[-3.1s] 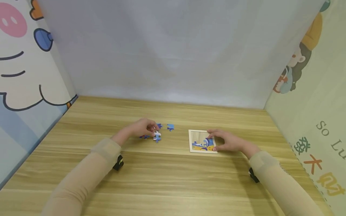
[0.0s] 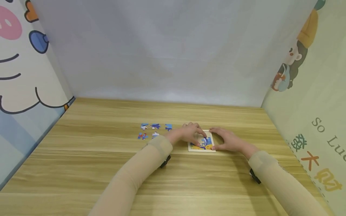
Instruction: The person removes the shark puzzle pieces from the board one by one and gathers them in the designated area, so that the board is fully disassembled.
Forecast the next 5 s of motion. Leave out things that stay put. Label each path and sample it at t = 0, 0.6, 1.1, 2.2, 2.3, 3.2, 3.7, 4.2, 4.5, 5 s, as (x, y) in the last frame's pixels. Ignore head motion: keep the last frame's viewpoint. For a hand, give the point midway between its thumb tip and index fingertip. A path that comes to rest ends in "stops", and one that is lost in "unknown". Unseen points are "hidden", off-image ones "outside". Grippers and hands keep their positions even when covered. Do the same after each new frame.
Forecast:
blue puzzle piece with white stripe: (208, 141) (208, 141) (208, 140) (200, 132) (199, 132) (177, 132) (170, 138) stops
left hand: (200, 139) (201, 137) (202, 137) (194, 129) (193, 129) (171, 131) (166, 135) (166, 136) (170, 132) (183, 133)

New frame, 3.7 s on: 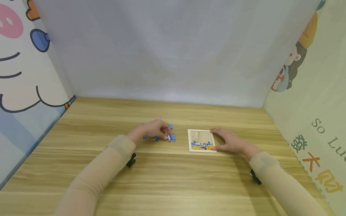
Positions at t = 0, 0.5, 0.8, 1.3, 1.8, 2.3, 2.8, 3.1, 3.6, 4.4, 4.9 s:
left hand: (167, 135) (167, 135) (171, 132) (184, 133) (191, 141) (192, 143) (191, 143) (191, 143) (191, 142) (192, 140) (189, 139)

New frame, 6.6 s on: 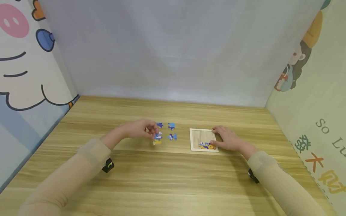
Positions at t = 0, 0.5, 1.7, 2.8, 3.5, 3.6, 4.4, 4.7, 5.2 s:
blue and yellow corner puzzle piece: (157, 140) (145, 144) stops
blue, white and yellow edge puzzle piece: (204, 145) (204, 145) (204, 145) (204, 145) (205, 146) (205, 146) (204, 145) (204, 143) (200, 138)
left hand: (155, 135) (144, 139) (167, 126) (197, 140) (198, 143) (198, 143) (197, 142) (197, 139) (195, 133)

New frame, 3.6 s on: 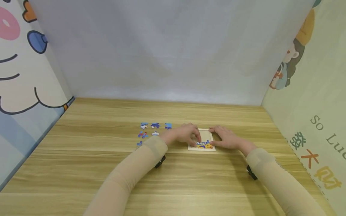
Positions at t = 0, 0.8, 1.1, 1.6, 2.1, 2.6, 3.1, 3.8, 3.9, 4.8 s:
blue, white and yellow edge puzzle piece: (202, 145) (201, 144) (201, 143) (196, 137) (189, 136) (172, 141) (159, 144) (155, 146) stops
left hand: (195, 142) (194, 142) (194, 138) (192, 133) (183, 132) (168, 136) (157, 139) (153, 142) (153, 142) (178, 131)

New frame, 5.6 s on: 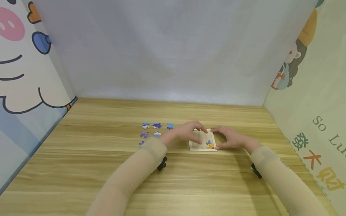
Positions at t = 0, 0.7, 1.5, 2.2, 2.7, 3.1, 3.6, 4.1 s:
yellow, red and blue corner puzzle piece: (210, 145) (210, 145) (210, 144) (209, 137) (202, 130) (195, 130) (181, 138) (172, 146)
left hand: (201, 136) (204, 143) (204, 140) (203, 133) (197, 126) (190, 126) (177, 134) (170, 142)

